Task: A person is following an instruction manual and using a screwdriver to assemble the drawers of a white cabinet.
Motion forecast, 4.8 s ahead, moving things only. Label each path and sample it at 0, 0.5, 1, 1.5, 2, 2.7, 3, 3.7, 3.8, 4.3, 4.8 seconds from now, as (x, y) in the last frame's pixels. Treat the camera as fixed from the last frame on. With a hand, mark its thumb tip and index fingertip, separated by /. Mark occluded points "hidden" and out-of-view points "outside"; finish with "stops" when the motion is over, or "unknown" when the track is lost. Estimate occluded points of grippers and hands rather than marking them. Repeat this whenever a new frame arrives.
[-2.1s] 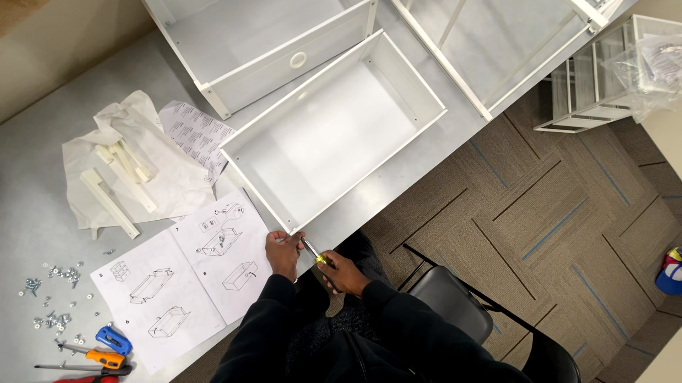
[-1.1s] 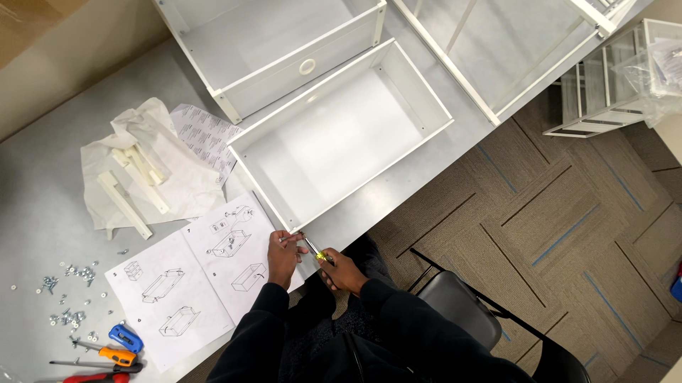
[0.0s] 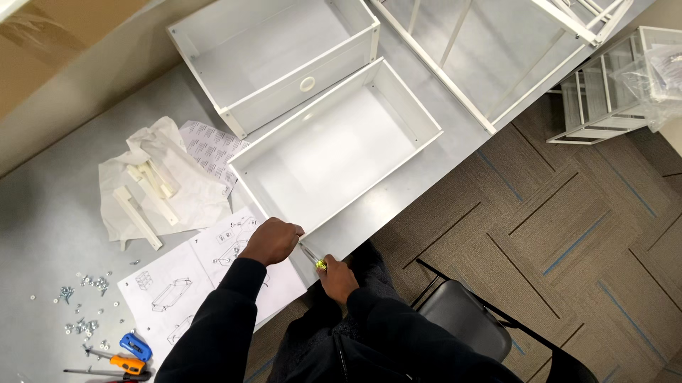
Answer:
shallow white drawer: (335, 148) (324, 157) (322, 158) (323, 158) (325, 156) (324, 163) (325, 165) stops
black and yellow screwdriver: (320, 264) (325, 273) (324, 275) (323, 273) (321, 277) (327, 277) (328, 276) (326, 278) (326, 277) (325, 278) (337, 275)
left hand: (296, 237)/(300, 235) (305, 240)/(300, 247) (305, 242)/(299, 248) (302, 244)/(300, 250) (294, 243)/(299, 241) (296, 249)/(298, 252) (297, 248)/(300, 246) (296, 253)/(298, 256) (296, 251)/(299, 249) (303, 250)/(309, 254) (286, 223)/(301, 216)
right hand: (319, 268)/(324, 263) (324, 273)/(328, 268) (322, 278)/(326, 273) (321, 277)/(326, 274) (317, 278)/(321, 281) (323, 279)/(328, 286) (324, 278)/(327, 285) (323, 279)/(333, 289) (323, 279)/(329, 289) (323, 278)/(327, 288) (335, 281)/(339, 287)

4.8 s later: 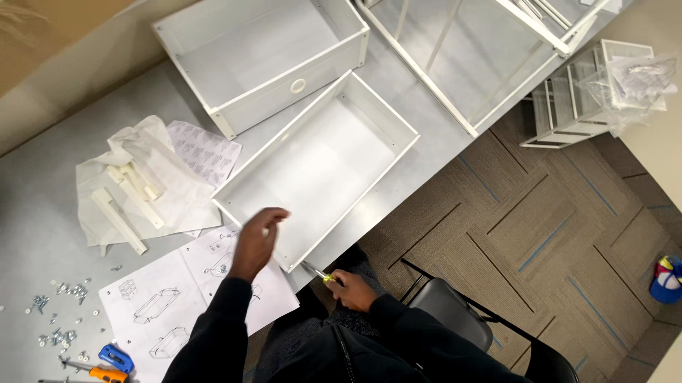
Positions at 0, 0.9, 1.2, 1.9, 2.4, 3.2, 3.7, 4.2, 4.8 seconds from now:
black and yellow screwdriver: (328, 278) (346, 280) (356, 279) (334, 290) (315, 299) (314, 279) (314, 265) (319, 255) (334, 251)
left hand: (279, 227)/(294, 220) (220, 274)/(220, 262) (220, 270)/(221, 268) (247, 275)/(253, 270) (277, 288)/(283, 283) (269, 275)/(274, 271) (271, 271)/(275, 267) (306, 278)/(303, 267) (348, 271)/(332, 262)
right hand: (327, 284)/(330, 290) (345, 284)/(343, 292) (357, 282)/(350, 290) (333, 296)/(330, 298) (312, 308)/(311, 301) (313, 288)/(313, 285) (318, 272)/(314, 276) (311, 273)/(310, 274) (310, 256)/(311, 258)

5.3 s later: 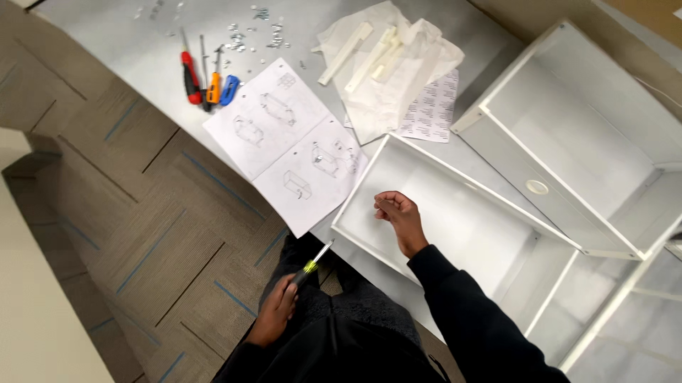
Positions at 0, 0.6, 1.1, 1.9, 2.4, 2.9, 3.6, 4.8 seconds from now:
shallow white drawer: (455, 238) (455, 238) (455, 238) (455, 238) (455, 238) (449, 246) (444, 265) (443, 263)
black and yellow screwdriver: (310, 267) (314, 256) (315, 253) (315, 253) (314, 253) (314, 252) (312, 244) (311, 238)
left hand: (294, 285)/(305, 280) (301, 272)/(309, 270) (301, 269)/(307, 265) (301, 271)/(307, 265) (300, 270)/(307, 265) (298, 265)/(308, 262) (298, 256)/(305, 251) (295, 248)/(302, 244)
right hand: (379, 201)/(377, 198) (349, 215)/(350, 216) (348, 215)/(350, 217) (348, 217)/(350, 217) (349, 216)/(350, 219) (343, 221)/(340, 223) (347, 223)/(343, 221) (350, 219)/(353, 225)

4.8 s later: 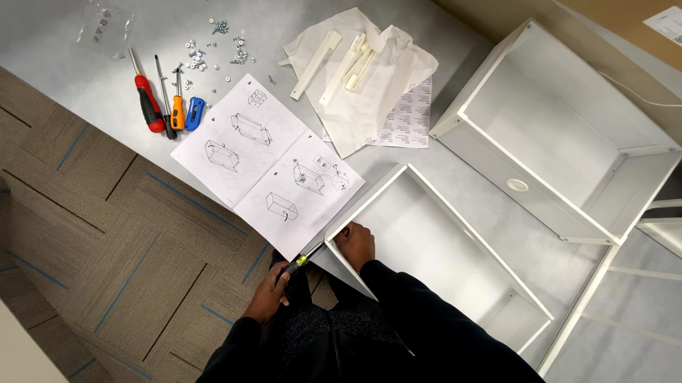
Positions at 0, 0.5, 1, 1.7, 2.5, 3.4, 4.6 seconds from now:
left hand: (287, 273)/(293, 266) (287, 271)/(293, 268) (288, 271)/(295, 268) (284, 264)/(299, 278) (278, 260)/(294, 272) (290, 258)/(300, 280) (293, 264)/(298, 273)

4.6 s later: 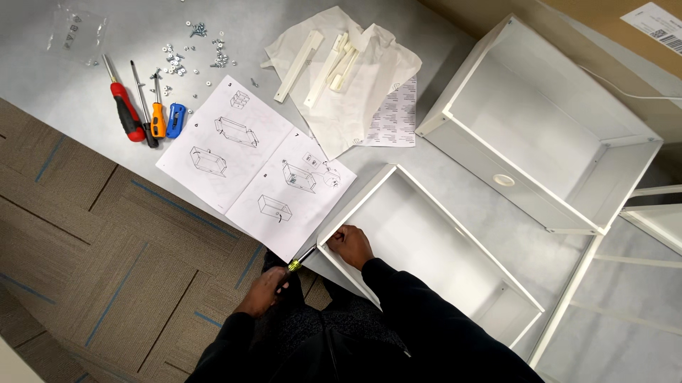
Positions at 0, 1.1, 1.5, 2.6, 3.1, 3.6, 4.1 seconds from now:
left hand: (285, 270)/(290, 278) (296, 284)/(292, 270) (294, 283)/(286, 274) (291, 274)/(294, 278) (282, 272)/(288, 269) (295, 282)/(294, 269) (293, 285)/(285, 272)

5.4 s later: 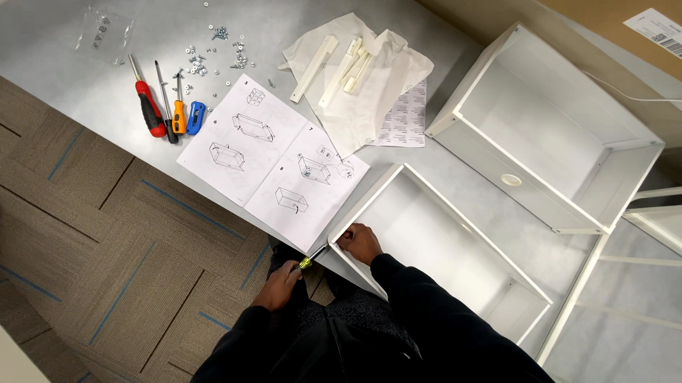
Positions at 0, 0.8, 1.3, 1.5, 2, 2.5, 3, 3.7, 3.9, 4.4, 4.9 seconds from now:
shallow white drawer: (438, 264) (438, 264) (437, 265) (437, 265) (438, 267) (438, 267) (442, 267) (452, 283) (452, 283) (445, 280) (446, 252)
black and yellow screwdriver: (305, 263) (308, 267) (306, 266) (305, 263) (307, 267) (304, 264) (300, 269) (333, 253) (395, 266) (518, 352) (532, 330)
left hand: (304, 270)/(300, 268) (311, 281)/(306, 268) (305, 271)/(306, 268) (306, 273)/(300, 266) (308, 273)/(307, 264) (304, 274)/(302, 258) (301, 280)/(299, 269) (337, 265)/(328, 248) (392, 275)/(390, 256) (358, 289)/(363, 271) (363, 260)/(363, 255)
right hand: (337, 240)/(341, 242) (339, 239)/(341, 242) (337, 239)/(339, 241) (338, 238)/(340, 240) (337, 240)/(338, 241) (337, 242)/(336, 242) (344, 247)/(343, 242) (409, 280)/(403, 278) (392, 309)/(388, 279) (495, 350)/(494, 353) (514, 333)/(505, 332)

